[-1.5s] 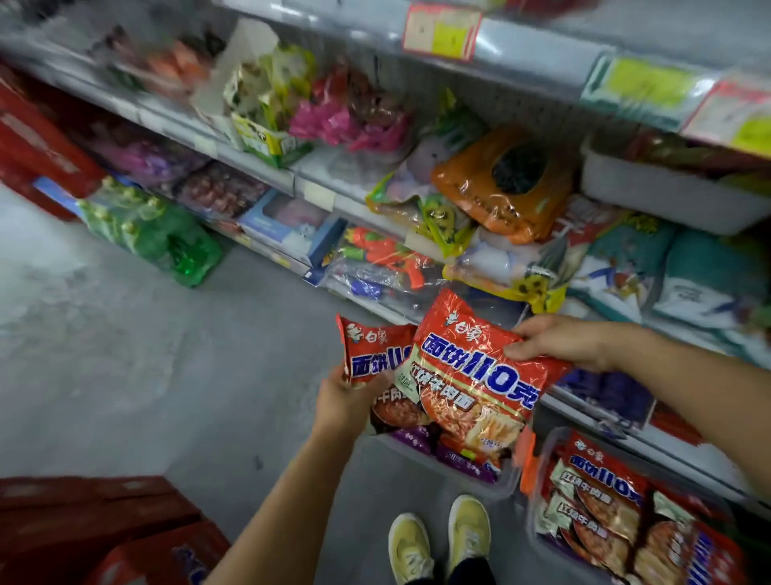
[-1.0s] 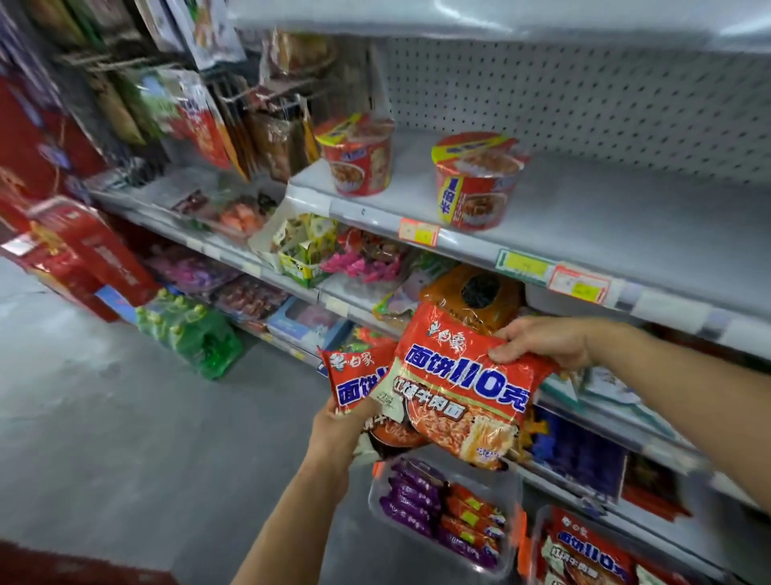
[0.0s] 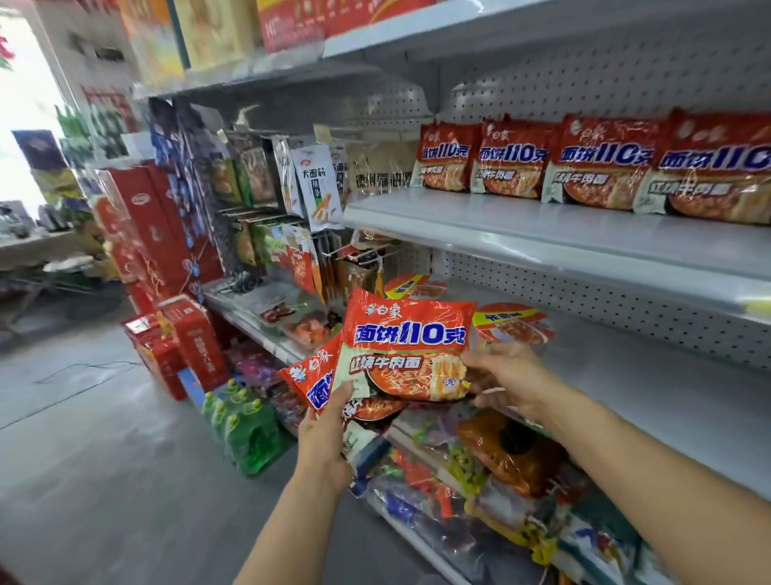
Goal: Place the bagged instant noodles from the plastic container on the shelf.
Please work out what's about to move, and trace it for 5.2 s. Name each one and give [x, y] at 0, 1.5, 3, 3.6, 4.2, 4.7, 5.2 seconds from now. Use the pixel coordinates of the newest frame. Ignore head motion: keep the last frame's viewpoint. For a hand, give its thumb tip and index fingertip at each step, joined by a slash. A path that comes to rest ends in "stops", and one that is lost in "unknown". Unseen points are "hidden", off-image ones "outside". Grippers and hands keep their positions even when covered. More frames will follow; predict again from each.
red instant noodle bag: [330, 393] [404, 167] [429, 151] [443, 161] stops
red instant noodle bag: [405, 350] [479, 139] [511, 163] [506, 162] [516, 163] [510, 161] [510, 161]
left hand: [359, 388]/[354, 387] [425, 154]/[411, 166] [412, 147]/[424, 155] [427, 157]/[416, 125] [450, 184]/[453, 134] [453, 151]/[449, 135] [456, 168]/[458, 163]
right hand: [458, 360]/[462, 364] [498, 146]/[507, 146] [514, 161]/[534, 156] [514, 170]/[525, 122] [519, 207]/[501, 175] [476, 163]/[475, 159] [500, 172]/[488, 167]

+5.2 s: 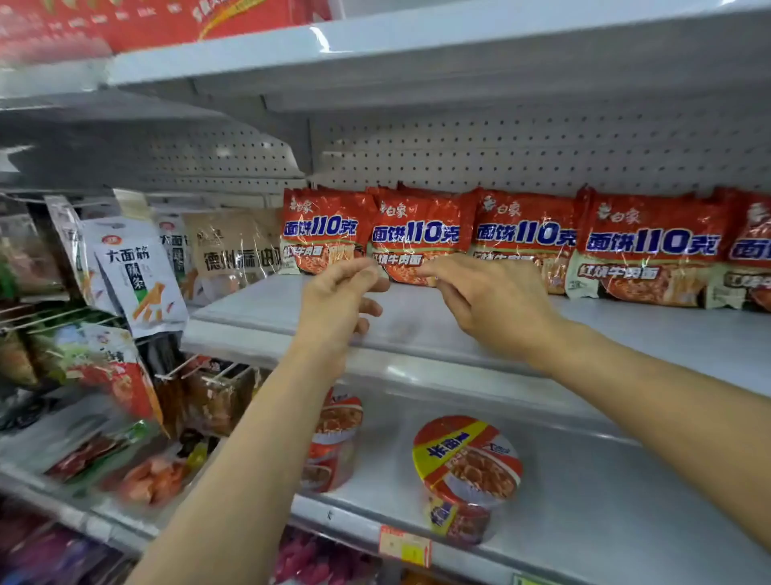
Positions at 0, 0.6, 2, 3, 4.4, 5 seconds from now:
left hand: [374, 270]/[376, 262] [456, 556]/[467, 554] outside outside outside outside
right hand: [443, 276]/[423, 268] outside outside outside outside outside

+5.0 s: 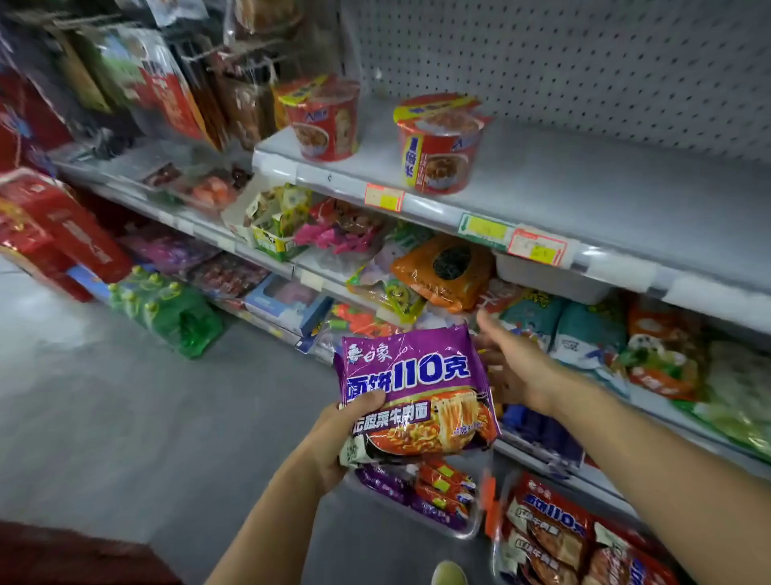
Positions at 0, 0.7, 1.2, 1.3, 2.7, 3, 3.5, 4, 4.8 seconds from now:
purple instant noodle bag: [416, 396] [648, 334] outside outside hidden outside outside outside outside
left hand: [398, 403]/[392, 409] [620, 339]/[575, 335] outside unknown
right hand: [471, 311]/[458, 346] outside/[744, 303] unknown

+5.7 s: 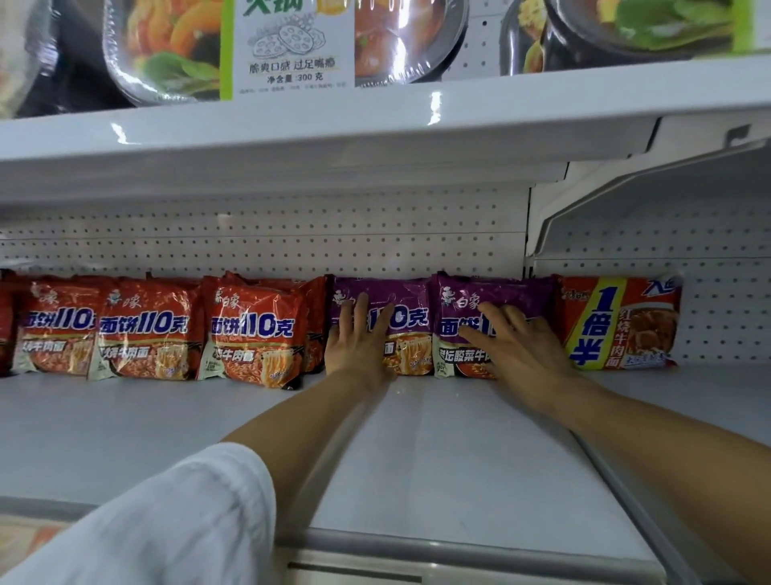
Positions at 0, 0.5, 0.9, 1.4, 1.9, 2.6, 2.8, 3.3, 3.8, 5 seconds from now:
left hand: [397, 370]/[386, 298] [418, 349]/[387, 317] [397, 367]/[371, 349] [141, 522]/[162, 495] outside outside outside outside outside outside
right hand: [492, 358]/[461, 318] [473, 369]/[472, 357] [451, 398]/[446, 381] [216, 552]/[217, 539] outside outside outside outside outside outside

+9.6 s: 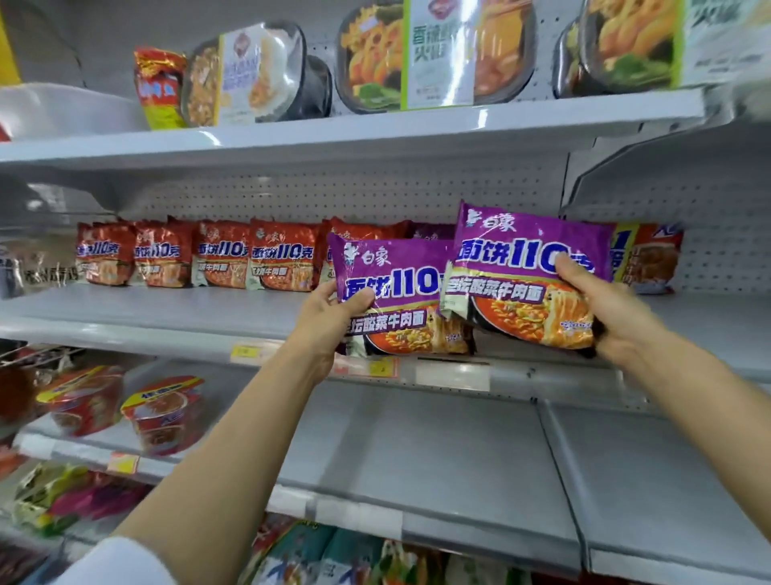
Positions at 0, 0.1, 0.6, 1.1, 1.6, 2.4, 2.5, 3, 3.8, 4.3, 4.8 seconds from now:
purple instant noodle bag: [528, 277] [555, 275] [565, 282] [556, 282] [540, 264] [538, 264] [537, 263] [533, 262] [517, 258] hidden hidden
purple instant noodle bag: [398, 296] [410, 288] [434, 276] [440, 282] [443, 265] [446, 261] [446, 261] [444, 260] [444, 258] [444, 258] hidden
left hand: [375, 294]/[365, 284] [384, 286]/[376, 277] [417, 261]/[389, 262] [420, 271]/[405, 261] [428, 260]/[411, 249] [457, 289]/[432, 234] [457, 287]/[434, 233] [458, 284]/[431, 232] [358, 283]/[360, 273] [172, 417]/[177, 410] outside
right hand: [548, 261]/[548, 267] [576, 256]/[575, 263] [576, 268]/[588, 270] [578, 284]/[574, 276] [556, 270]/[563, 258] [544, 292]/[573, 264] [539, 293]/[568, 265] [534, 291]/[577, 260] [458, 269]/[456, 280] [246, 401]/[245, 415] [150, 575]/outside

